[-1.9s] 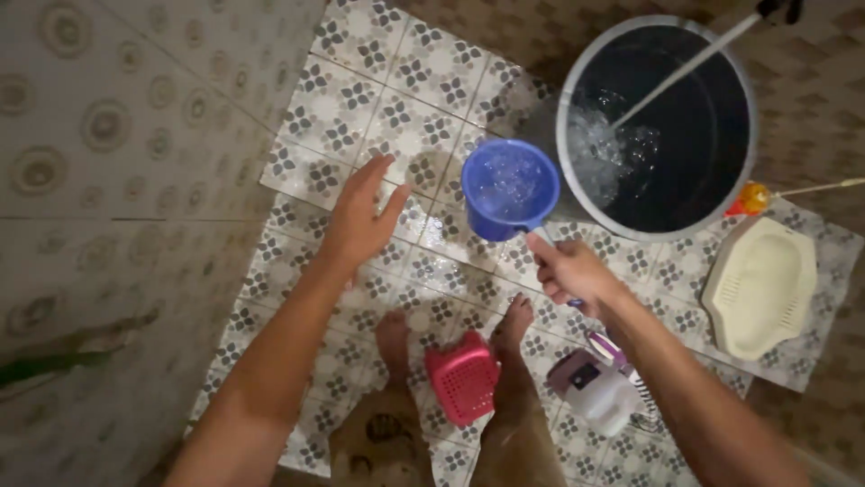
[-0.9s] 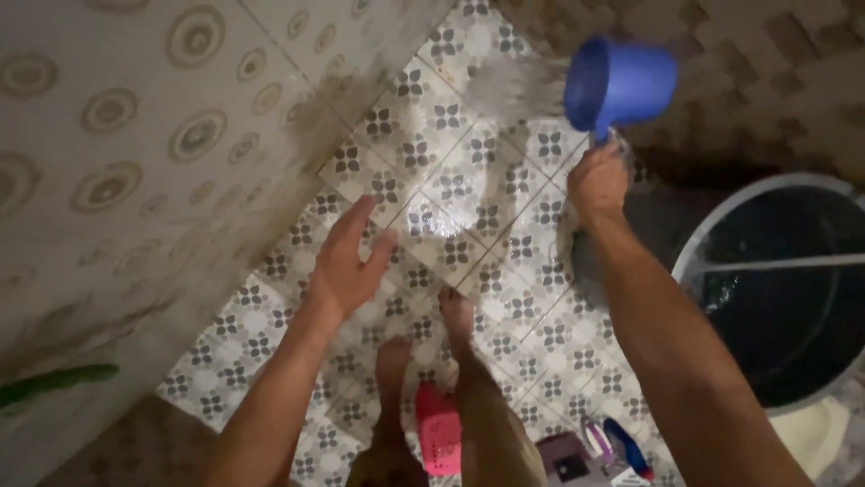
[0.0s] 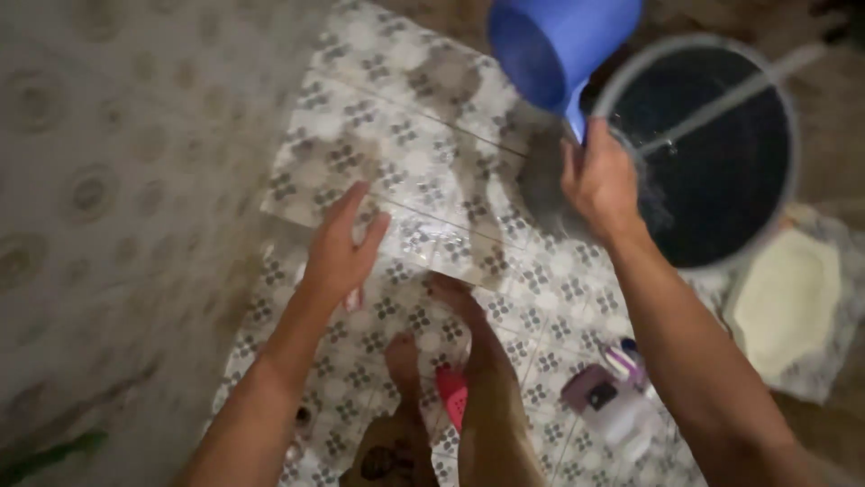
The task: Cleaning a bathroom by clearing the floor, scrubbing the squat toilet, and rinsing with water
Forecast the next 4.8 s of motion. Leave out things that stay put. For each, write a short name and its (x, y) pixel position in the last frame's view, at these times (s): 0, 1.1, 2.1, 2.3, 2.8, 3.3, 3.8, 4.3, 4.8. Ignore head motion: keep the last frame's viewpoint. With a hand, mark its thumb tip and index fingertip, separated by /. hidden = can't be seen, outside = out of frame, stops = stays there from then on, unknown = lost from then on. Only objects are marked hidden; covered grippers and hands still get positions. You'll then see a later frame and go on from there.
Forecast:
blue plastic water dipper: (558, 43) (657, 175) (654, 156) (748, 178) outside (814, 421) (818, 332) outside outside
left hand: (386, 219)/(366, 187) (636, 221)/(621, 189) (667, 244)/(655, 209) (682, 274)/(680, 241) (745, 400)/(743, 364) (767, 417)/(757, 381) (744, 383)/(738, 352) (764, 389)/(746, 358) (778, 361)/(746, 321)
right hand: (565, 146)/(584, 133) (679, 205)/(675, 221) (661, 225)/(667, 229) (731, 244)/(739, 258) outside (814, 450)/(805, 471) (794, 369)/(800, 380) outside outside

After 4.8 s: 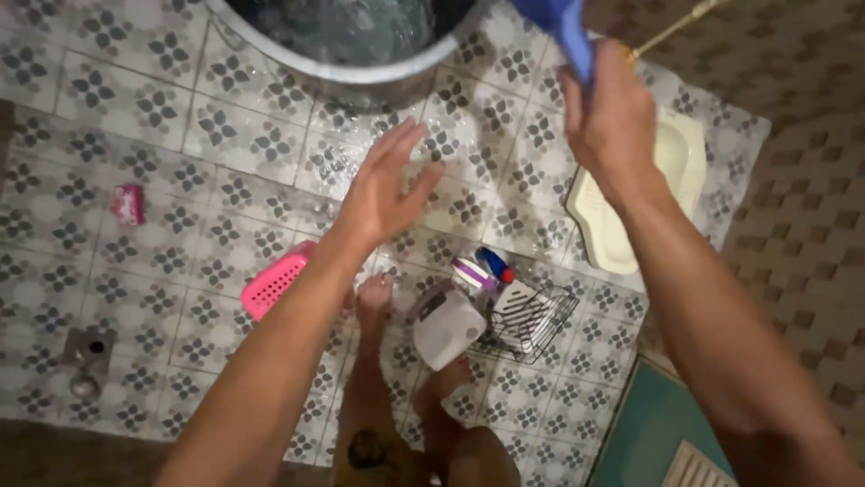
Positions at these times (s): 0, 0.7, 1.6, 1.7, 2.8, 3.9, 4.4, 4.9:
blue plastic water dipper: (551, 16) outside (331, 10) outside outside (712, 343) (774, 272) outside
left hand: (440, 164)/(424, 123) outside outside outside (540, 63)/outside (759, 311)/(756, 269) (751, 302)/(737, 260) (749, 289)/(736, 243)
right hand: (565, 73)/(582, 64) outside (377, 40)/(391, 43) (360, 51)/(380, 65) (663, 110)/(666, 137) (726, 373)/(701, 371) (741, 288)/(737, 293) (857, 259)/outside

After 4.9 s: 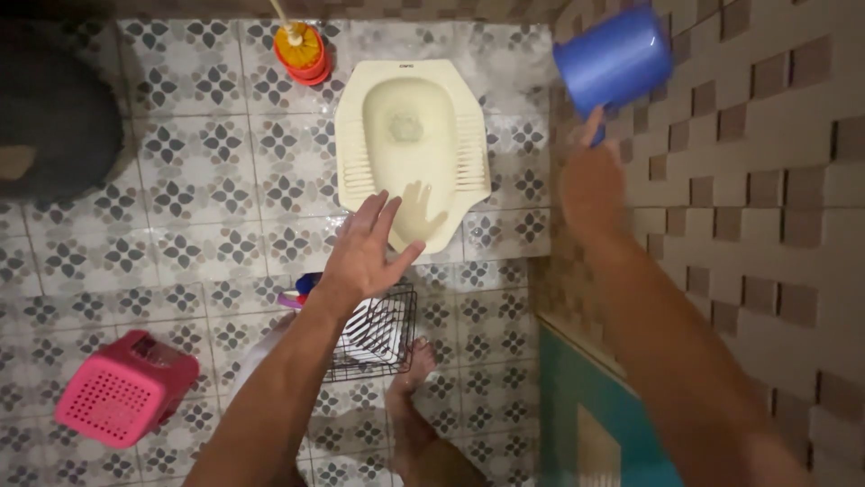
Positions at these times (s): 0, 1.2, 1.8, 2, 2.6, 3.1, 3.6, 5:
blue plastic water dipper: (612, 62) outside outside outside outside outside outside (174, 249)
left hand: (420, 250)/(396, 200) outside outside outside outside outside outside (128, 272)/(104, 237)
right hand: (577, 156)/(604, 111) (52, 180)/(77, 125) outside outside (29, 138)/(56, 143) outside outside (204, 295)/(208, 294)

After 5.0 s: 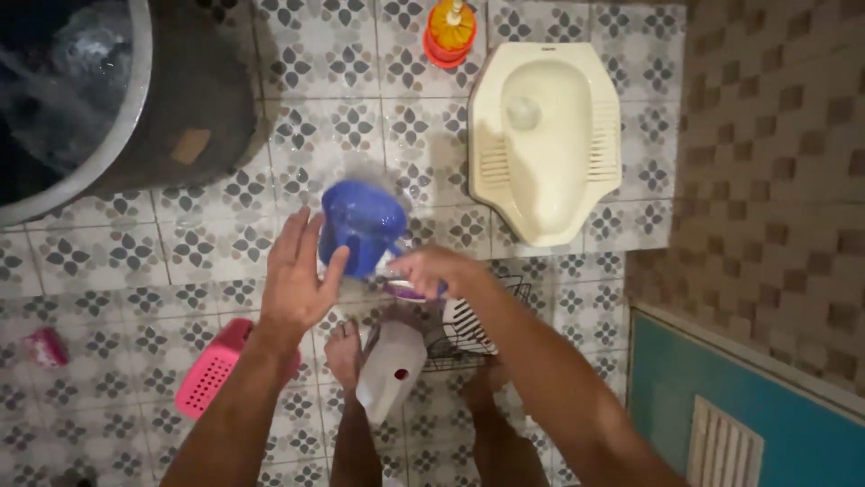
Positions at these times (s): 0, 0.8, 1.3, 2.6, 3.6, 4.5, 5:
blue plastic water dipper: (362, 227) (466, 16) (544, 9) outside (95, 17) outside outside
left hand: (345, 250)/(318, 213) (441, 173)/(413, 122) (453, 184)/(427, 132) outside outside outside (2, 135)/outside
right hand: (398, 276)/(393, 274) (516, 77)/(526, 98) (560, 90)/(563, 117) (23, 117)/(84, 103) (150, 73)/(178, 81) outside (151, 261)/(182, 290)

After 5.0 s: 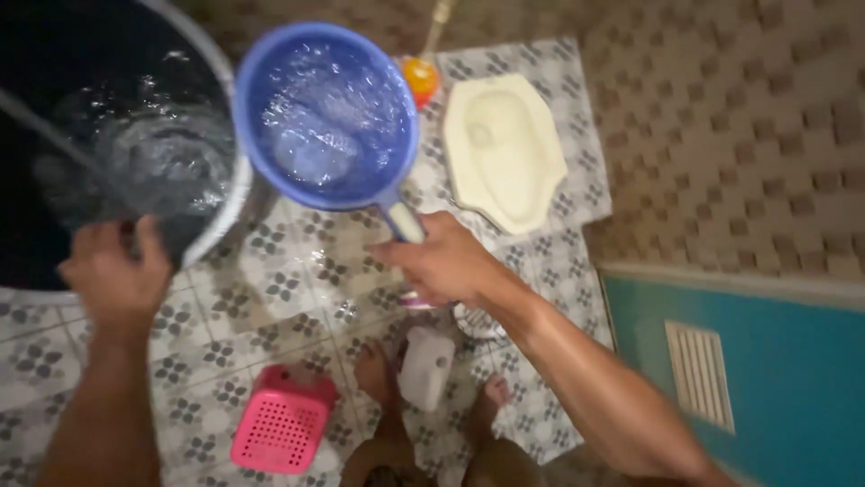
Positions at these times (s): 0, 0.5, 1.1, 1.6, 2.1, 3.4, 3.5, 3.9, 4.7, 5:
blue plastic water dipper: (327, 118) (559, 259) (554, 264) (613, 215) (557, 242) (584, 46) (585, 42) (621, 21) (563, 103) (537, 186)
left hand: (151, 223)/(130, 235) (452, 270)/(439, 249) (464, 280)/(449, 255) (527, 265)/(513, 242) (536, 263)/(520, 241) (619, 77)/(599, 47) (626, 78)/(607, 47) (638, 91)/(620, 62) (568, 162)/(546, 135) (527, 232)/(502, 203)
right hand: (377, 255)/(404, 265) (560, 299)/(564, 327) (548, 289)/(544, 316) (611, 248)/(611, 264) (587, 281)/(591, 289) (598, 68)/(594, 78) (602, 65)/(598, 74) (636, 63)/(630, 68) (577, 155)/(578, 162) (574, 225)/(575, 220)

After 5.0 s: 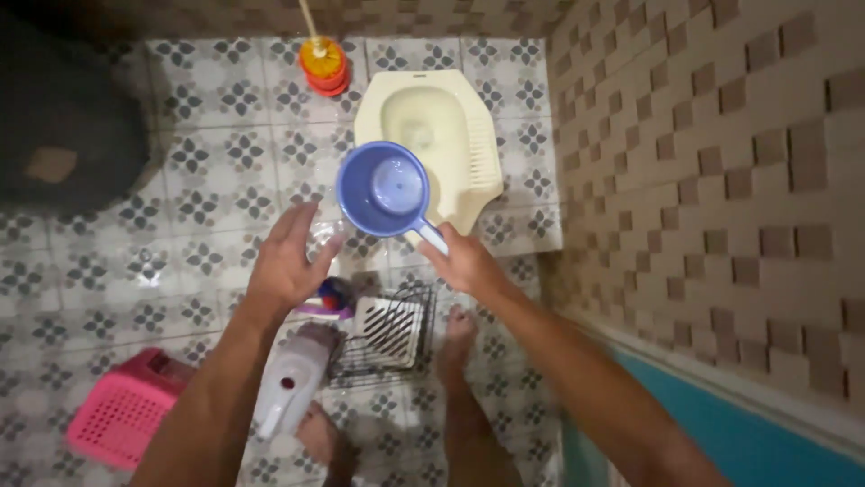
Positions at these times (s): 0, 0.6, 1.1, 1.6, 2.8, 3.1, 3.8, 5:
blue plastic water dipper: (383, 189) (275, 252) (134, 264) outside outside outside outside outside
left hand: (336, 241)/(314, 201) (181, 373)/(147, 330) (49, 384)/(2, 351) outside outside outside outside outside
right hand: (420, 244)/(436, 240) (304, 312)/(333, 300) (198, 311)/(225, 283) outside outside/(39, 162) outside outside outside

